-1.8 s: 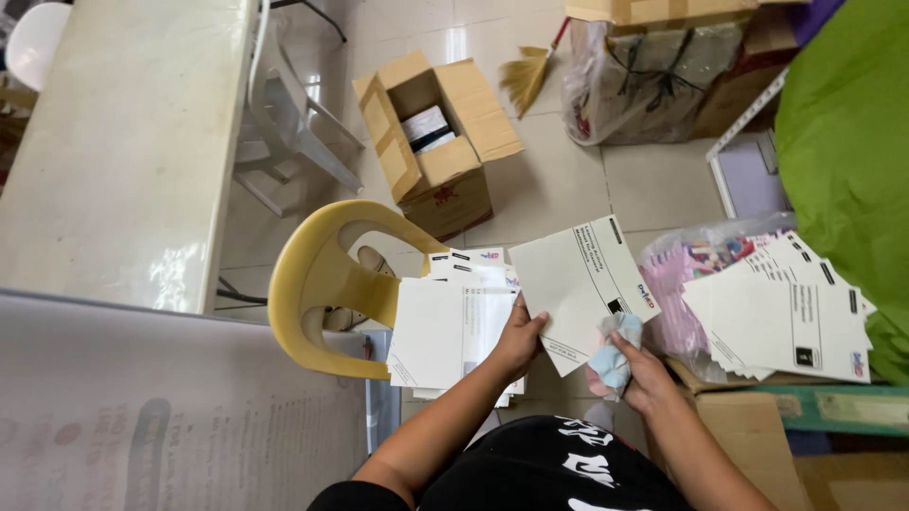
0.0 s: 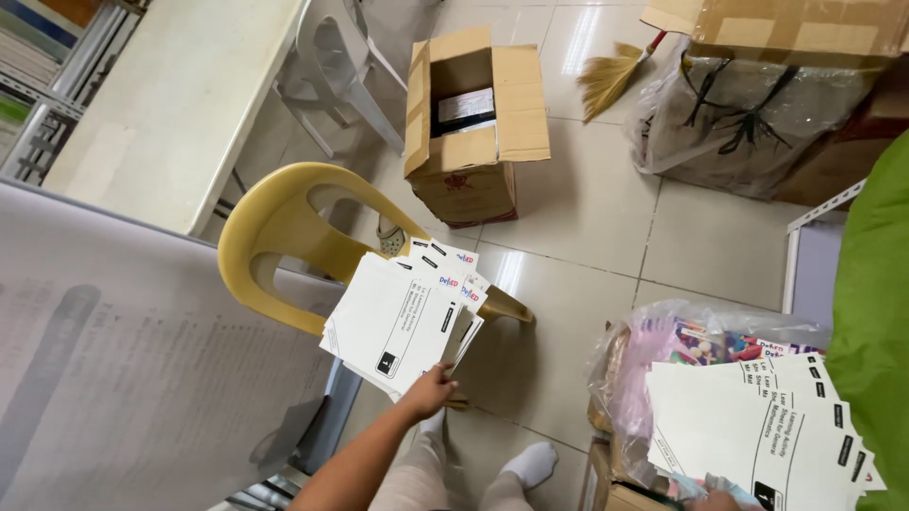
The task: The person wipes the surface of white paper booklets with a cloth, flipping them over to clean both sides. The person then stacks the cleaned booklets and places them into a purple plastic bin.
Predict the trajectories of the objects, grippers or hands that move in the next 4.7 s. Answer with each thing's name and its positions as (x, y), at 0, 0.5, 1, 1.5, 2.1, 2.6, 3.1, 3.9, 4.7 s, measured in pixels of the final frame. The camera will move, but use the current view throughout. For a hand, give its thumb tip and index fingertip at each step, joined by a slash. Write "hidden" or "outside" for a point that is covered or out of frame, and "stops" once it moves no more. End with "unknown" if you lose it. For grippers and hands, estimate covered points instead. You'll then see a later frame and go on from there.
blue and pink cloth: hidden hidden (678, 485) (694, 481) (668, 487) (488, 412) (434, 345) (440, 356) (426, 345)
stack of white booklets: hidden hidden (729, 432) (723, 429) (652, 420) (376, 326) (301, 274) (337, 294) (301, 264)
left hand: (455, 383)/(451, 362) (442, 386)/(442, 365) (433, 400)/(431, 378) (436, 397)/(436, 380) (448, 377)/(454, 366) (408, 334)/(410, 323) (360, 308)/(354, 280) (380, 325)/(385, 320) (357, 308)/(362, 302)

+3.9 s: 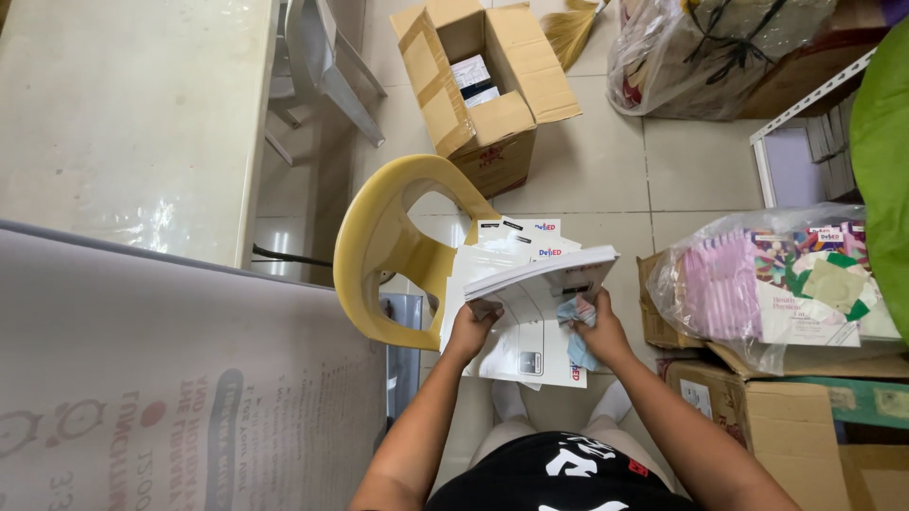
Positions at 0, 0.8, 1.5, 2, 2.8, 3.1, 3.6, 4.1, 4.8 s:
stack of white booklets: (537, 295) (508, 274) (475, 266) (483, 285) (484, 292) (488, 271) (595, 236) (820, 247) outside
left hand: (500, 314)/(500, 307) (479, 303)/(475, 295) (446, 304)/(446, 300) (457, 308)/(453, 298) (458, 308)/(444, 297) (460, 289)/(437, 277) (557, 253)/(514, 229) (769, 267)/(735, 230) (839, 195)/(832, 169)
right hand: (574, 322)/(595, 286) (573, 307)/(586, 285) (541, 295)/(562, 246) (538, 280)/(540, 261) (530, 295)/(534, 286) (535, 285)/(538, 280) (618, 276)/(619, 274) (811, 302)/(807, 305) (900, 283)/(887, 283)

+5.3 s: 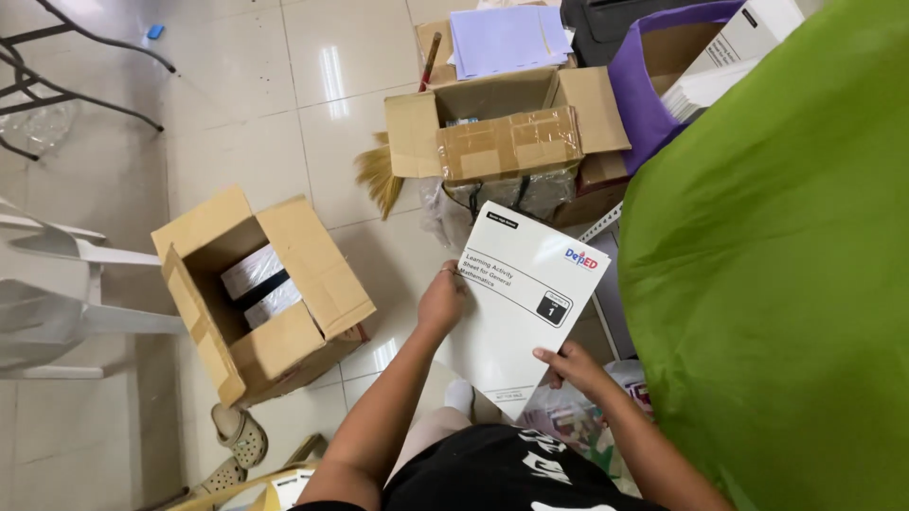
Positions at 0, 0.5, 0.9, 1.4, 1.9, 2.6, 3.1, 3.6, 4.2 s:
stack of white booklets: (521, 302) (587, 170) (658, 65) outside outside (707, 32) (706, 81) (728, 54) (708, 69)
left hand: (459, 288)/(462, 268) (520, 138)/(527, 120) (619, 15)/outside outside outside (729, 19)/outside outside/(685, 28) outside (735, 2)/(724, 15)
right hand: (535, 353)/(539, 360) (560, 236)/(570, 222) (611, 124)/(634, 114) (662, 58)/(683, 52) (661, 70)/(675, 72) (663, 95)/(678, 97) (664, 95)/(674, 103) (674, 64)/(705, 67) (663, 78)/(692, 81)

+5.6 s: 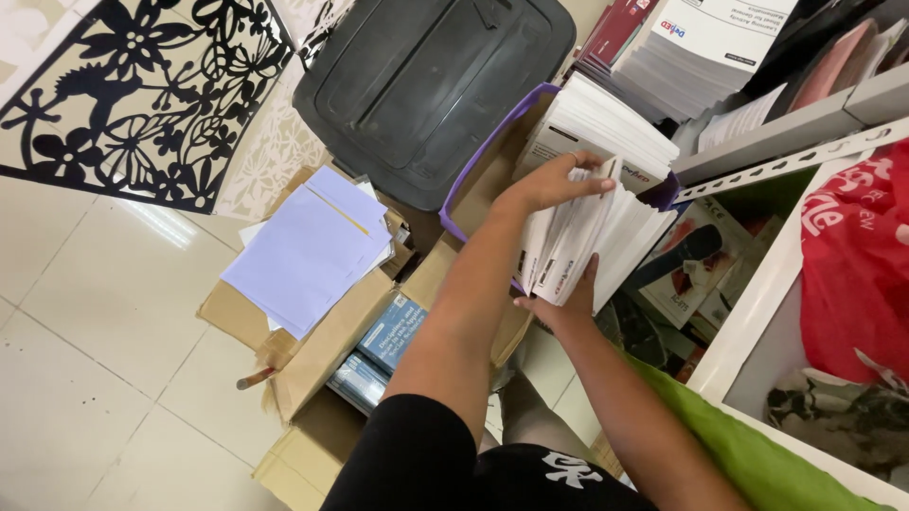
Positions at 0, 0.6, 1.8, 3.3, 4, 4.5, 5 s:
stack of white booklets: (571, 238) (562, 209) (504, 199) hidden hidden hidden hidden
left hand: (611, 185)/(601, 162) (581, 237)/(542, 193) (381, 440)/(355, 424) outside outside outside outside
right hand: (519, 304)/(546, 250) (558, 286)/(575, 246) (479, 204)/(492, 166) outside outside outside outside

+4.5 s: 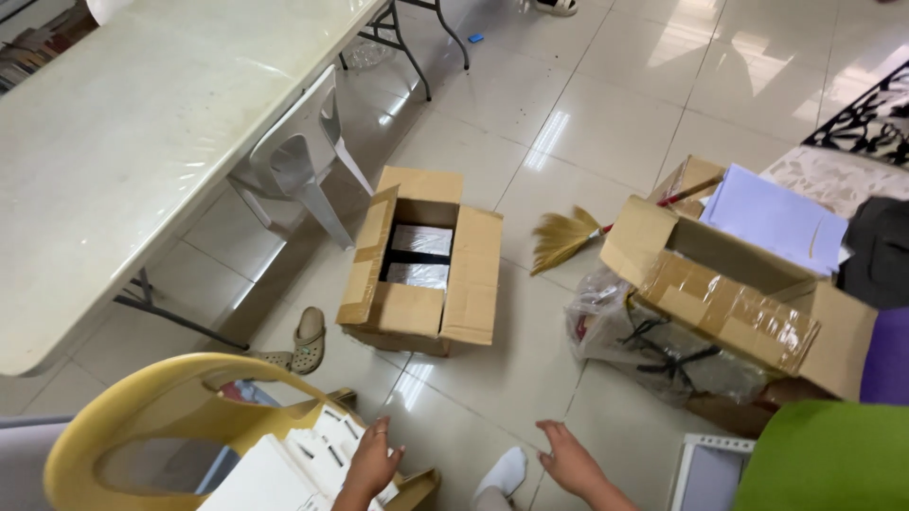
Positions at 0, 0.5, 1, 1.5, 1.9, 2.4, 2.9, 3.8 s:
white paper booklet: (267, 483) (267, 483) (267, 483) (267, 483) (267, 483) (267, 483) (267, 483) outside
left hand: (400, 447)/(382, 416) (395, 485)/(387, 445) (392, 495)/(388, 452) (399, 507)/(401, 461) outside outside outside outside
right hand: (540, 456)/(539, 424) outside/(533, 483) outside outside outside outside outside outside

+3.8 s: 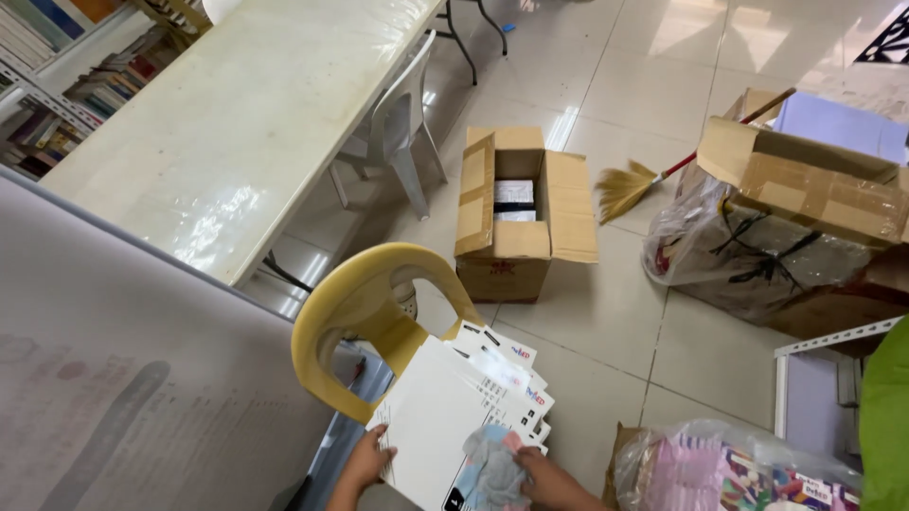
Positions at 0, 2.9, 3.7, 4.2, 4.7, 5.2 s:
blue and pink cloth: (493, 467) (550, 375) (557, 386) (612, 384) (700, 368) (713, 378)
white paper booklet: (443, 426) (586, 352) (594, 367) (648, 363) (673, 395) (675, 402)
left hand: (396, 449)/(387, 425) (513, 389)/(508, 358) (518, 397)/(516, 367) (565, 399)/(564, 358) (590, 400)/(587, 374) (591, 401)/(591, 376)

